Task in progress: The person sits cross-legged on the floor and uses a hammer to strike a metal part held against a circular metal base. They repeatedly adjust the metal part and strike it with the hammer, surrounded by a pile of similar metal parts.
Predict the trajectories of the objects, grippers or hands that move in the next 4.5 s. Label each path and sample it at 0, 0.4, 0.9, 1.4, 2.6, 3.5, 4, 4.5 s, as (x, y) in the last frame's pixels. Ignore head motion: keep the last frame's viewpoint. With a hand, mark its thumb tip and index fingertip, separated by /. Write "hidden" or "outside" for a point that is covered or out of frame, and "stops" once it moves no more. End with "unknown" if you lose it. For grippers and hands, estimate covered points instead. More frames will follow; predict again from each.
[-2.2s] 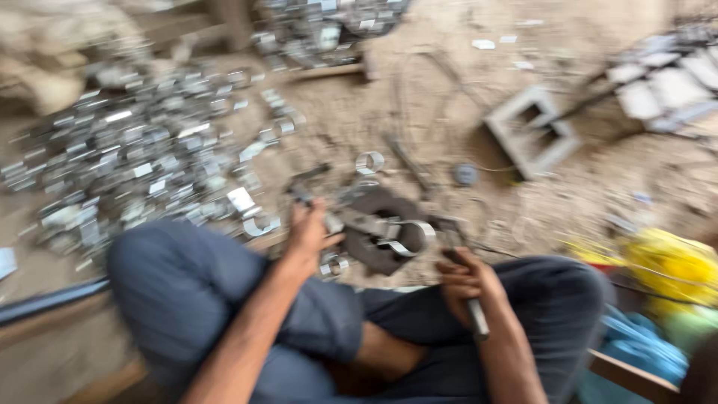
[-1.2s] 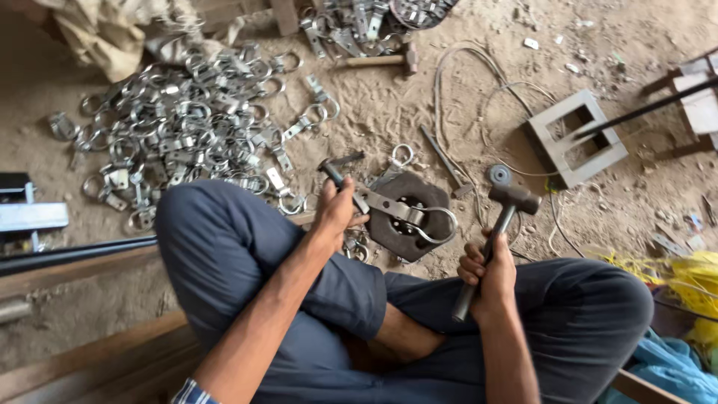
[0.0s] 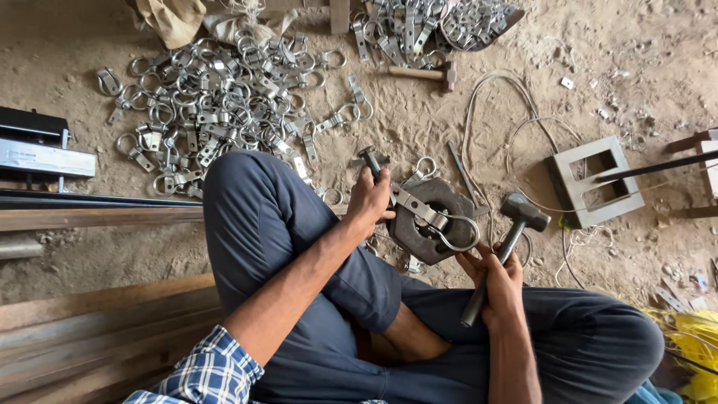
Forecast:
steel-handled hammer: (504, 250) (500, 257) (497, 259) (498, 260) (496, 259) (484, 259) (537, 240) (648, 320)
bolt-shaped steel punch: (377, 172) (365, 165) (392, 172) (402, 173) (412, 183) (401, 183) (419, 183) (428, 179)
left hand: (386, 170)/(379, 167) (376, 163)/(373, 165) (408, 179)/(399, 178) (417, 185)/(406, 182) (424, 194)/(416, 185) (415, 195)/(404, 191) (424, 190)/(414, 178) (429, 192)/(425, 175)
right hand: (484, 255)/(490, 248) (485, 259)/(486, 253) (485, 256)/(485, 249) (483, 257)/(486, 253) (479, 262)/(485, 252) (471, 254)/(473, 249) (513, 250)/(518, 238) (565, 284)/(544, 287)

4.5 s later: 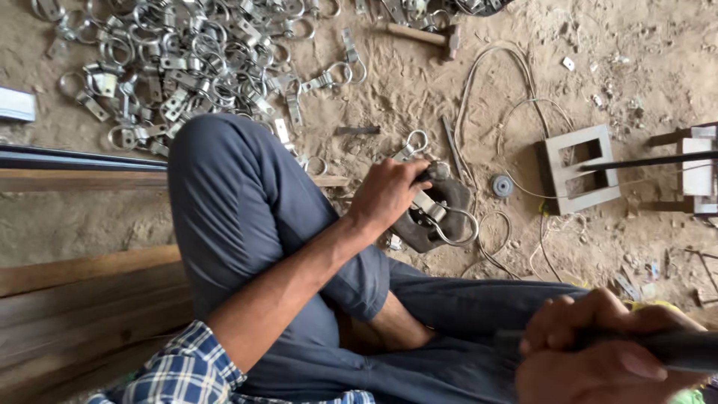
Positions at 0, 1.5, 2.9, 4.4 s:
steel-handled hammer: (662, 350) (507, 302) (522, 283) (513, 251)
bolt-shaped steel punch: (431, 173) (402, 177) (411, 181) (379, 165)
left hand: (431, 187)/(428, 169) (422, 190)/(408, 179) (422, 194)/(413, 187) (392, 185)/(383, 181)
right hand: (577, 303)/(552, 302) (518, 309)/(487, 307) (526, 309)/(494, 305) (492, 255)/(499, 248)

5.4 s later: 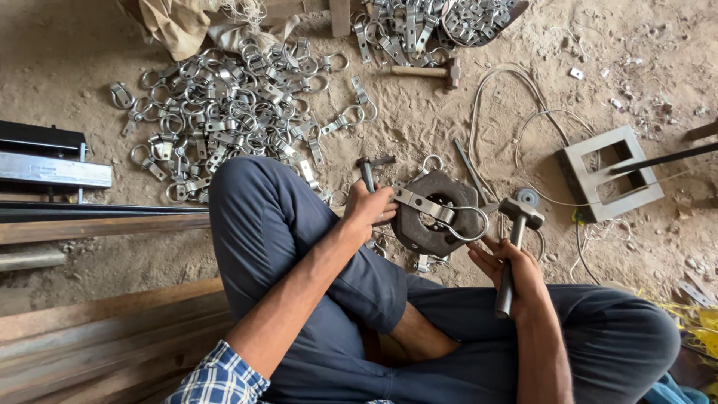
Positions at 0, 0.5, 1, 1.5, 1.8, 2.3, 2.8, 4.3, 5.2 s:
bolt-shaped steel punch: (368, 177) (343, 170) (350, 161) (351, 171) (349, 169) (348, 167) (352, 169) (381, 164) (400, 178)
left hand: (388, 193)/(383, 190) (364, 176)/(369, 172) (366, 172)/(372, 169) (366, 177)/(367, 176) (371, 193)/(368, 179) (369, 191)/(368, 177) (371, 192)/(370, 179) (382, 166)/(389, 159) (419, 186)/(416, 180)

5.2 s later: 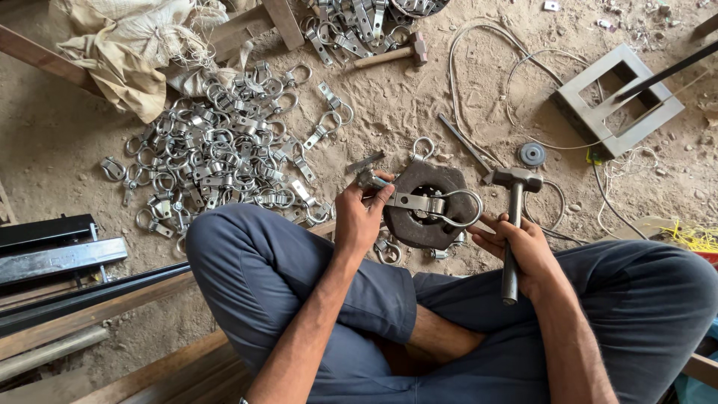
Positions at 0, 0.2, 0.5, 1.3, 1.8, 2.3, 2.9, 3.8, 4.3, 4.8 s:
steel-handled hammer: (514, 224) (512, 225) (509, 223) (480, 232) (458, 207) (521, 263) (520, 262) (465, 238) (597, 197) (545, 221)
bolt-shaped steel punch: (371, 183) (372, 184) (385, 183) (412, 183) (404, 185) (387, 182) (389, 196) (415, 197) (352, 177) (351, 193)
left hand: (393, 186)/(389, 180) (393, 187)/(389, 181) (402, 189)/(394, 184) (421, 186)/(413, 176) (415, 194)/(408, 186) (406, 191)/(398, 189) (410, 201)/(400, 192) (421, 209)/(415, 191) (367, 178)/(376, 178) (375, 194)/(371, 199)
right hand: (497, 223)/(498, 223) (496, 223)/(498, 223) (495, 222)/(495, 220) (484, 272)/(488, 267) (464, 245)/(469, 255) (531, 262)/(506, 278) (529, 258)/(506, 273) (479, 270)/(488, 254) (605, 184)/(581, 197) (551, 202)/(541, 215)

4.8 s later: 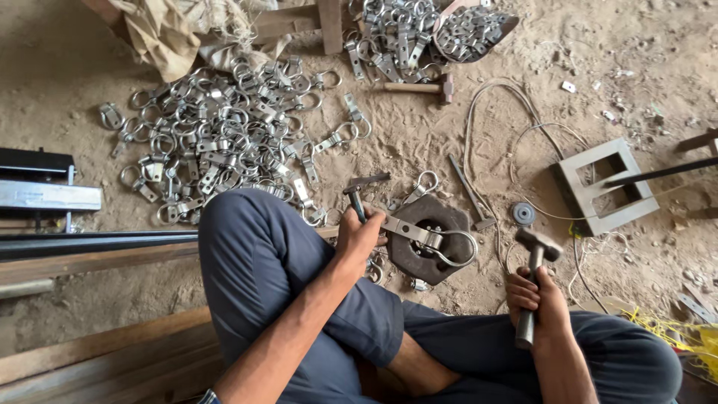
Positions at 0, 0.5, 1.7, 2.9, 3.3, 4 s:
steel-handled hammer: (532, 281) (509, 286) (509, 287) (504, 287) stops
right hand: (540, 263)/(530, 273) (511, 268)/(505, 276) (518, 269)/(508, 277) (512, 267)/(503, 278) stops

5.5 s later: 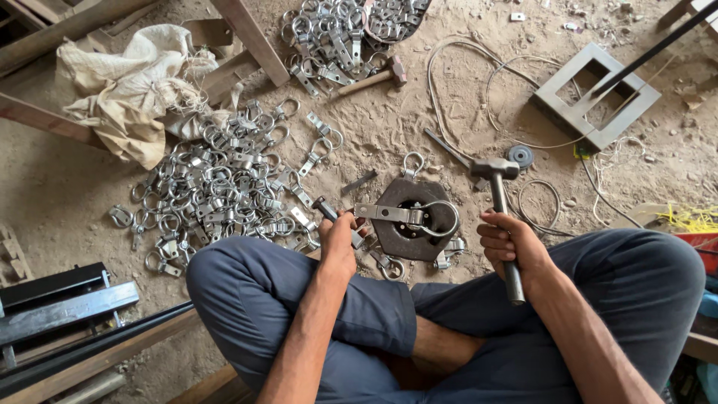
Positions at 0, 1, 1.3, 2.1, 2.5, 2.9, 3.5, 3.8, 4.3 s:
steel-handled hammer: (503, 219) (566, 242) (519, 216) (518, 234) stops
bolt-shaped steel punch: (337, 220) (330, 222) (335, 224) (336, 224) (335, 225) (336, 223) (336, 222) (340, 223) (325, 206)
left hand: (353, 218)/(346, 215) (332, 210)/(336, 213) (344, 213)/(347, 215) (345, 214)/(347, 215) (344, 214)/(348, 215) (345, 212)/(350, 213) (344, 210)/(351, 211) (351, 212)/(358, 213) (338, 204)/(338, 204)
right hand: (488, 214)/(497, 220) (532, 256)/(545, 248) (504, 243)/(507, 231) (501, 229)/(494, 235) (498, 228)/(491, 233) (499, 228)/(492, 232) (496, 227)/(491, 234) (497, 228)/(495, 235) (500, 230)/(497, 236)

